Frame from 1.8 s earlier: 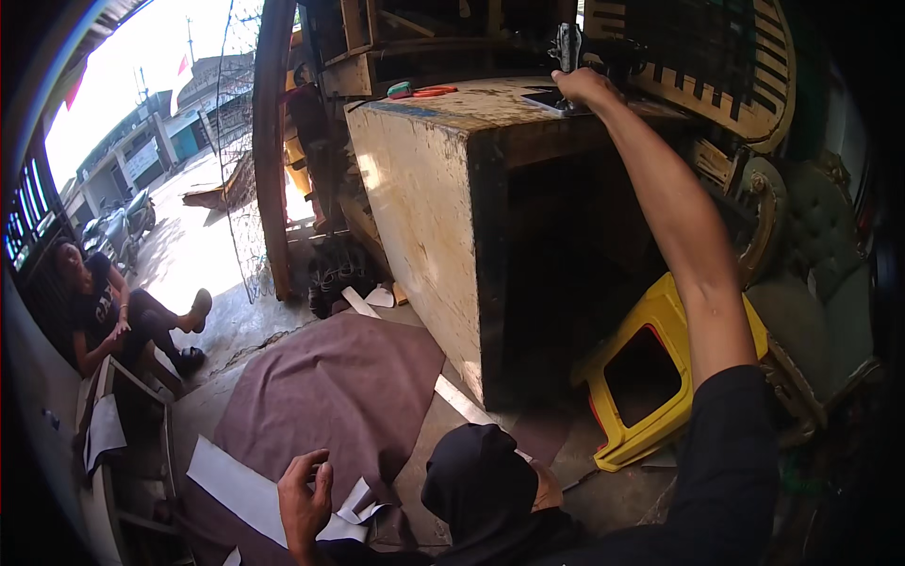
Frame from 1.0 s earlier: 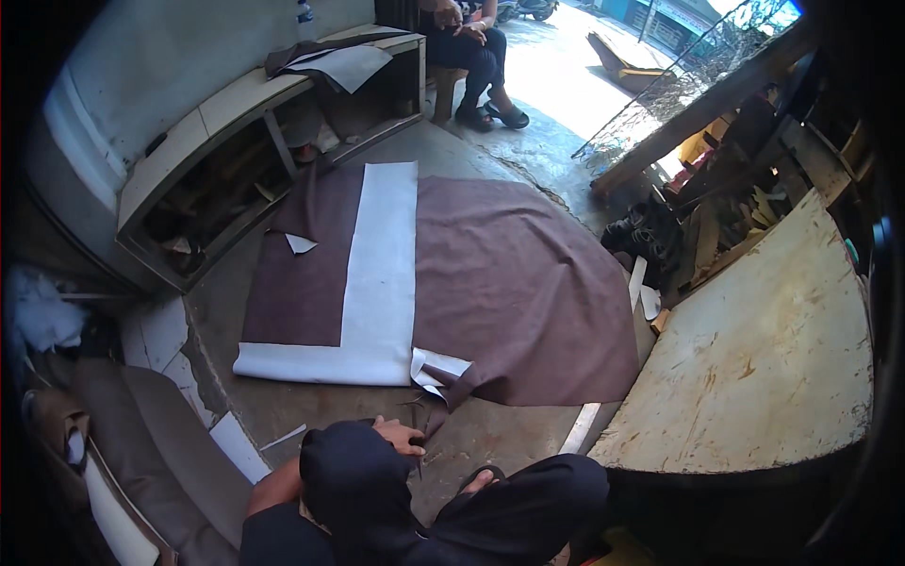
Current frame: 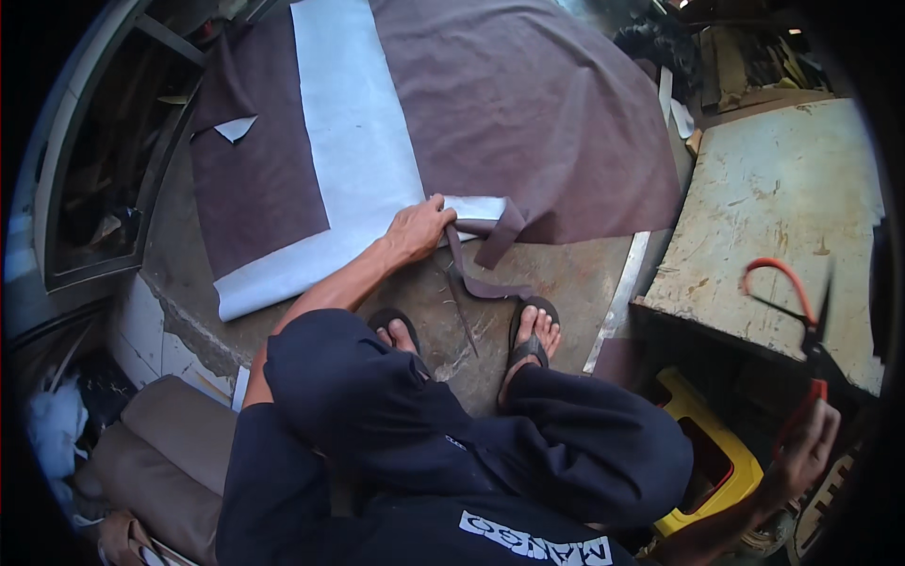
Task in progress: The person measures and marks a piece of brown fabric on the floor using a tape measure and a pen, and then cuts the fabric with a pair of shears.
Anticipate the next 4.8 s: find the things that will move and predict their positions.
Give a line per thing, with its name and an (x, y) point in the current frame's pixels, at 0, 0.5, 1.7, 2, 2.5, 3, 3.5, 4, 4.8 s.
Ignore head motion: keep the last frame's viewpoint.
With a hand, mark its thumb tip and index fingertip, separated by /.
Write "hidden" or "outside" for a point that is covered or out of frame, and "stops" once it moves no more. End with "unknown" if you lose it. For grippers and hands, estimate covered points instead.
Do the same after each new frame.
brown fabric with white backing: (438, 127) (459, 149) (426, 119) (434, 121) (434, 121) (434, 121) (434, 121) (449, 119) (436, 116)
orange-handled shears: (809, 337) (598, 323) (598, 323) (598, 323) (601, 303) (610, 324) stops
left hand: (431, 229)/(442, 219) (532, 234)/(556, 213) (398, 269)/(388, 235) (396, 270)/(385, 236) (387, 268)/(373, 236) (381, 268)/(368, 236) (308, 250)/(298, 221) (384, 258)/(374, 220) (331, 244)/(335, 238)
right hand: (815, 403)/(806, 399) (597, 282)/(614, 243) (590, 212)/(594, 213) (562, 276)/(577, 256) (591, 310)/(605, 296) (563, 314)/(578, 298) (575, 267)/(608, 245) (561, 235)/(580, 213) (525, 265)/(542, 228)

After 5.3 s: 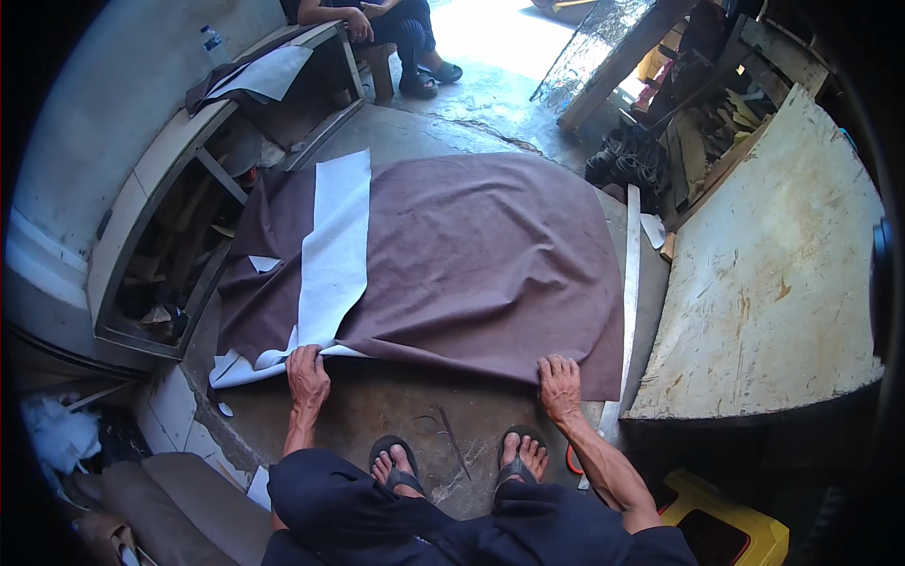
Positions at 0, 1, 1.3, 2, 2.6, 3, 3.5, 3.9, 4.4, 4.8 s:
brown fabric with white backing: (417, 269) (437, 279) (438, 278) (446, 289) (454, 291) (444, 288) (439, 290) (440, 253) stops
right hand: (543, 379)/(543, 360) (633, 359)/(633, 354) (643, 329)/(642, 329) (594, 354)/(604, 336) (615, 379)/(624, 374) (630, 363)/(632, 368) (555, 377)/(576, 355) (576, 336)/(593, 318) (557, 478)/(575, 461) (571, 549)/(582, 542)

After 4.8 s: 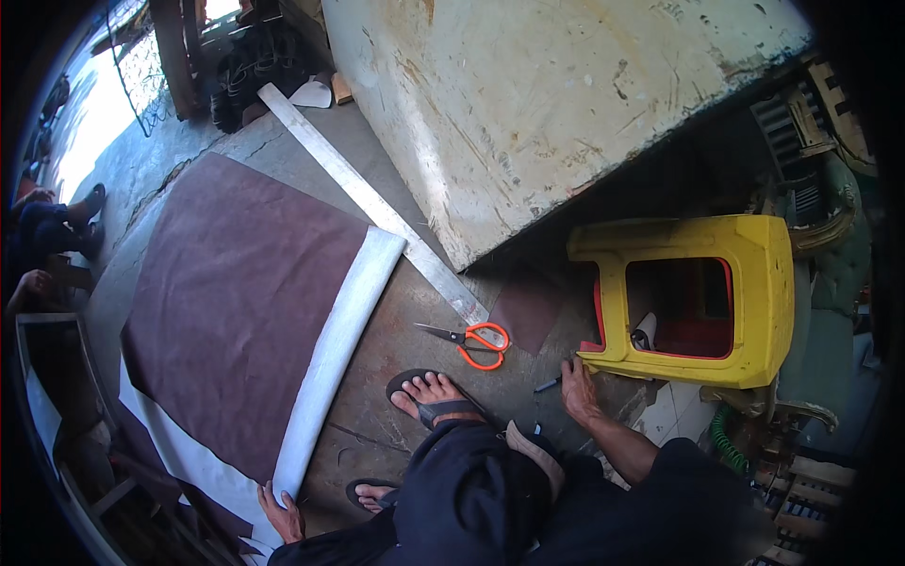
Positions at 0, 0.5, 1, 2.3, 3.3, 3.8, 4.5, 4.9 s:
black marker pen: (549, 383) (453, 406) (289, 422) hidden hidden (270, 393) (410, 266) (376, 285)
teal tape measure with yellow blade: hidden hidden hidden hidden (267, 390) (259, 448) (273, 508) (262, 482)
left hand: (279, 495)/(265, 483) (393, 522)/(385, 510) (250, 408)/(233, 388) (259, 523)/(245, 513) (294, 393)/(242, 351) (271, 436)/(242, 395) (302, 475)/(306, 479) (288, 449)/(284, 451)
right hand: (563, 379)/(564, 365) (406, 373)/(404, 356) (299, 425)/(287, 411) unknown

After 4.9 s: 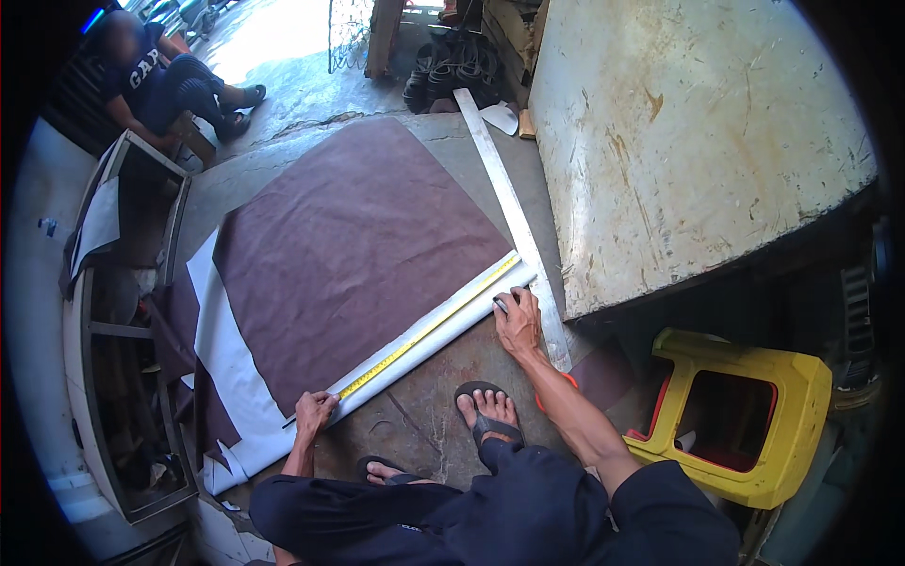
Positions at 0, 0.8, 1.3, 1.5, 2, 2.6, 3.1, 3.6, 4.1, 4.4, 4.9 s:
black marker pen: (506, 301) (542, 307) (487, 288) (489, 291) (473, 281) (470, 281) (468, 283) (459, 335) (392, 334) stops
right hand: (499, 309)/(505, 296) (535, 316)/(545, 295) (470, 288)/(471, 287) (477, 262)/(474, 293) (456, 297)/(461, 296) (455, 298)/(457, 297) (452, 295)/(453, 295) (428, 335)/(427, 327) (382, 347)/(395, 350) (381, 347)/(393, 349) (381, 350)/(381, 347)

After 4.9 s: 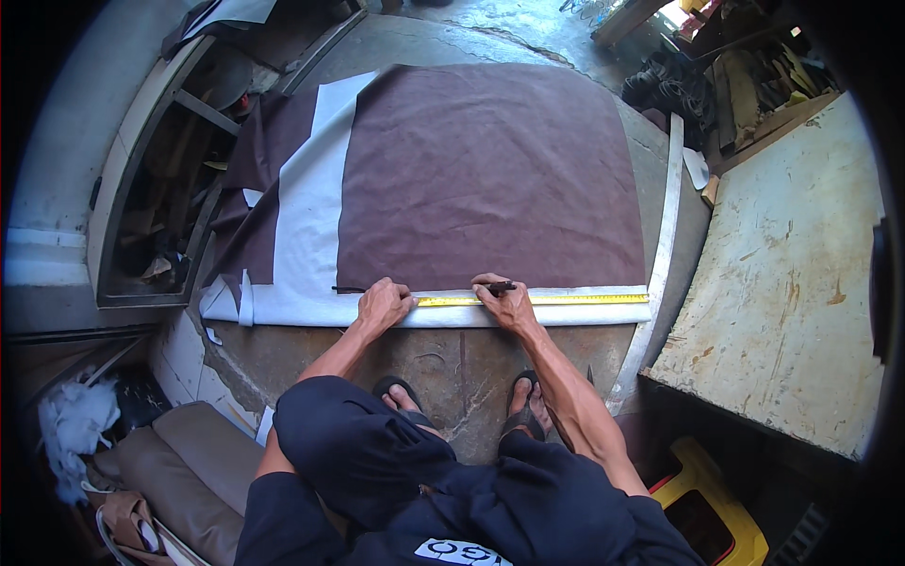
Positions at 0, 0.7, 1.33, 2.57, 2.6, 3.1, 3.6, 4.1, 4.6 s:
black marker pen: (498, 287) (500, 321) (445, 293) (406, 287) (406, 285) (429, 339) (425, 342) (430, 342) (328, 289)
teal tape measure with yellow blade: (406, 301) (327, 304) (335, 302) (341, 305) (341, 305) (342, 302) (276, 304) stops
left hand: (415, 300)/(408, 295) (340, 304)/(331, 303) (344, 301)/(333, 300) (349, 302)/(338, 300) (349, 302)/(338, 300) (349, 301)/(338, 298) (292, 304)/(283, 304) (282, 304)/(273, 303) (287, 305)/(275, 300)
right hand: (479, 288)/(478, 284) (481, 310)/(481, 294) (421, 294)/(424, 290) (389, 293)/(391, 289) (390, 292)/(391, 287) (414, 327)/(406, 312) (414, 332)/(412, 311) (419, 330)/(412, 310) (314, 297)/(318, 294)

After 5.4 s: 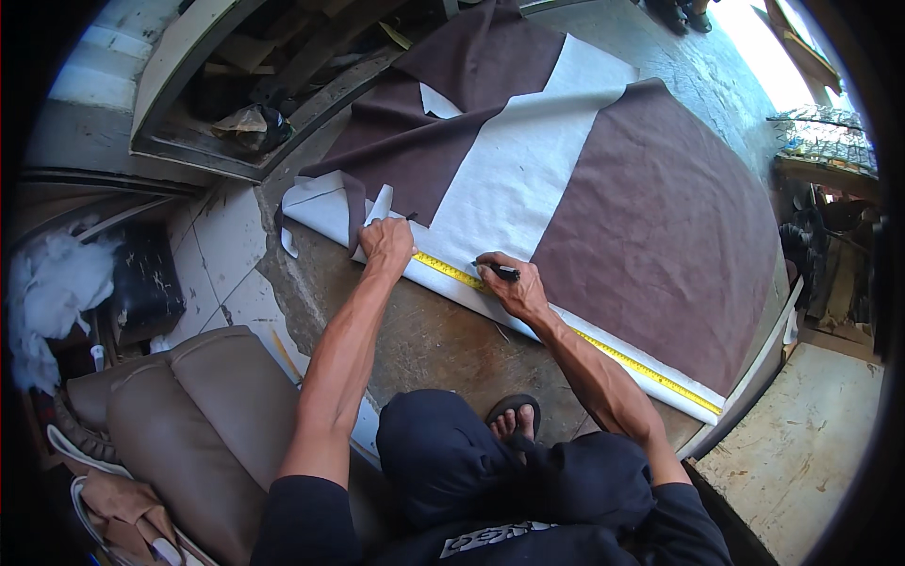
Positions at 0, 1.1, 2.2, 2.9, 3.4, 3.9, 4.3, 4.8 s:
orange-handled shears: hidden (649, 469) (556, 319) (537, 314) (515, 306) (483, 305) (480, 299) (453, 292)
teal tape measure with yellow blade: (407, 250) (374, 337) (435, 382) stops
left hand: (410, 249)/(397, 235) (384, 336)/(372, 310) (579, 349)/(568, 323) stops
right hand: (483, 270)/(483, 266) (577, 406)/(586, 393) (545, 318)/(562, 299) (522, 302)/(539, 291) (506, 295)/(524, 282) (478, 289)/(503, 280) (466, 280)/(493, 269) (448, 273)/(477, 267)

